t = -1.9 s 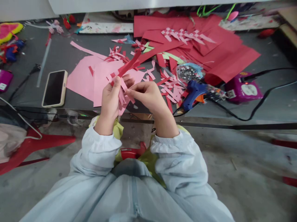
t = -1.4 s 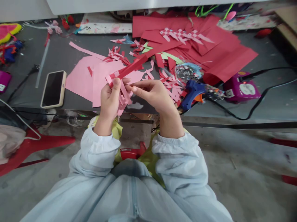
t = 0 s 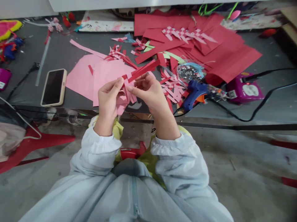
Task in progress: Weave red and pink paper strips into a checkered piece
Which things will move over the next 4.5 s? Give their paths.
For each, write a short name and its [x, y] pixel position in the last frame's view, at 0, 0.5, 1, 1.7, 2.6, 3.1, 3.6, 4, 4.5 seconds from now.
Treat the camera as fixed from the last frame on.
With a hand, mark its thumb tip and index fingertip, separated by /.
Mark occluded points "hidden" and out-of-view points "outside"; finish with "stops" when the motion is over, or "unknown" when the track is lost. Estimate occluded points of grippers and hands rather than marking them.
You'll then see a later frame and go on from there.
red and pink woven paper piece: [129, 83] [131, 84] [139, 95] [137, 91] [125, 86] [126, 86] [123, 85] [122, 87] [118, 88]
left hand: [125, 77]/[125, 83] [131, 84]/[129, 84] [130, 97]/[133, 100] [134, 94]/[126, 85] [122, 83]/[121, 88] [121, 82]/[121, 86] [116, 85]/[115, 81] [113, 84]/[116, 80] [116, 89]/[120, 90]
right hand: [124, 90]/[134, 83] [128, 91]/[131, 94] [137, 88]/[131, 87] [134, 90]/[131, 88] [128, 99]/[130, 96] [130, 99]/[134, 103] [163, 82]/[160, 86] [158, 85]/[155, 87] [145, 73]/[144, 73]

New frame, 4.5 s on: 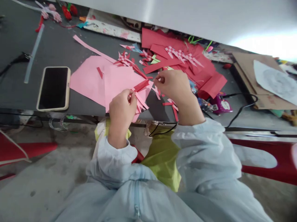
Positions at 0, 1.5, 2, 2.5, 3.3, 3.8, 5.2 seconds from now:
folded red paper strip: hidden [150, 80] [159, 93] [166, 98] [150, 91] [149, 107] [146, 108]
left hand: [133, 95]/[135, 96] [137, 94]/[140, 93] [157, 97]/[158, 89] [162, 101]/[163, 93] [153, 84]/[147, 92] [145, 97]/[139, 98] [134, 105]/[133, 109]
right hand: [157, 82]/[154, 82] [157, 87]/[155, 87] [160, 93]/[160, 90] [165, 94]/[166, 93] [154, 97]/[152, 98] [153, 109]/[150, 105] [145, 113]/[143, 109]

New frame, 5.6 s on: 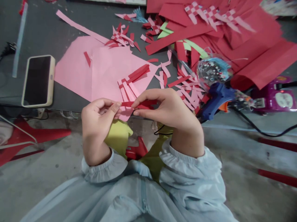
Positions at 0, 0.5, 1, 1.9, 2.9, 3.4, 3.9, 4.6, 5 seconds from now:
folded red paper strip: [135, 105] [137, 105] [145, 96] [141, 103] [143, 106] [145, 105] [152, 91] [147, 86] [145, 90]
left hand: [121, 102]/[120, 107] [122, 102]/[121, 107] [127, 112]/[127, 104] [124, 99]/[125, 96] [125, 104]/[133, 90] [126, 103]/[134, 89] [126, 105]/[135, 91] stops
right hand: [133, 113]/[132, 109] [131, 112]/[132, 109] [146, 93]/[149, 101] [142, 102]/[146, 109] [145, 104]/[153, 112] [147, 103]/[153, 111] [154, 86]/[159, 98] [146, 80]/[150, 91] [146, 86]/[149, 97]

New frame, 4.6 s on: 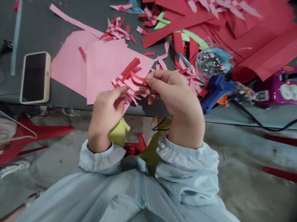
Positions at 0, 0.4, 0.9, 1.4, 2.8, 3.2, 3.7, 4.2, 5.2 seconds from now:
red and pink woven paper piece: [125, 84] [125, 83] [125, 83] [125, 83] [125, 84] [125, 84] [123, 83] [123, 81] [120, 80]
folded red paper strip: [141, 81] [139, 85] [138, 85] [137, 86] [135, 98] [134, 100] [131, 98] [128, 96] [126, 94]
left hand: [121, 102]/[129, 88] [121, 101]/[128, 86] [121, 102]/[129, 87] [121, 102]/[129, 87] [121, 105]/[129, 82] [118, 107]/[129, 83] [124, 107]/[129, 84] [123, 103]/[121, 84] [119, 103]/[109, 83]
right hand: [139, 75]/[144, 86] [140, 81]/[143, 92] [139, 83]/[144, 91] [140, 83]/[143, 92] [138, 95]/[139, 103] [136, 97]/[139, 105] [133, 94]/[133, 101] [131, 94]/[131, 101] [127, 92]/[126, 92]

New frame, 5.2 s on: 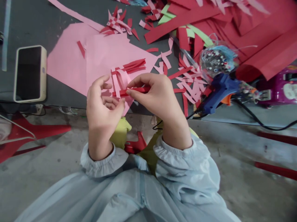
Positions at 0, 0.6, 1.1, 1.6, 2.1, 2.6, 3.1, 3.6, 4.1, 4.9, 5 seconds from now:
left hand: [121, 101]/[111, 81] [120, 100]/[112, 92] [117, 100]/[110, 90] [118, 100]/[108, 89] [117, 107]/[112, 92] [104, 102]/[111, 87] [117, 104]/[127, 97] [118, 104]/[127, 94] [117, 104]/[125, 92] [117, 106]/[126, 74] [118, 106]/[121, 72]
right hand: [129, 91]/[129, 90] [129, 92]/[128, 93] [130, 92]/[128, 93] [129, 88]/[128, 90] [130, 87]/[129, 89] [129, 89]/[128, 90] [127, 88]/[128, 90] [127, 88]/[125, 84] [133, 78]/[134, 82] [132, 93]/[131, 98] [132, 94]/[131, 97]

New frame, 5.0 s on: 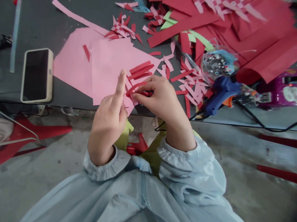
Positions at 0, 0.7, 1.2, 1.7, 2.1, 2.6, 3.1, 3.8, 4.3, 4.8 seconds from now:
left hand: [122, 107]/[126, 74] [124, 107]/[133, 93] [125, 106]/[131, 92] [123, 104]/[130, 95] [127, 107]/[138, 95] [132, 101]/[133, 90] [131, 99]/[134, 91] [136, 97]/[133, 92] [134, 94]/[133, 97] [139, 96]/[134, 94]
right hand: [135, 95]/[135, 98] [143, 95]/[140, 94] [144, 95]/[142, 93] [148, 93]/[144, 92] [143, 90]/[140, 88] [148, 96]/[145, 92] [148, 92]/[146, 92] [149, 94]/[142, 95] [143, 92]/[138, 90] [149, 95]/[141, 89]

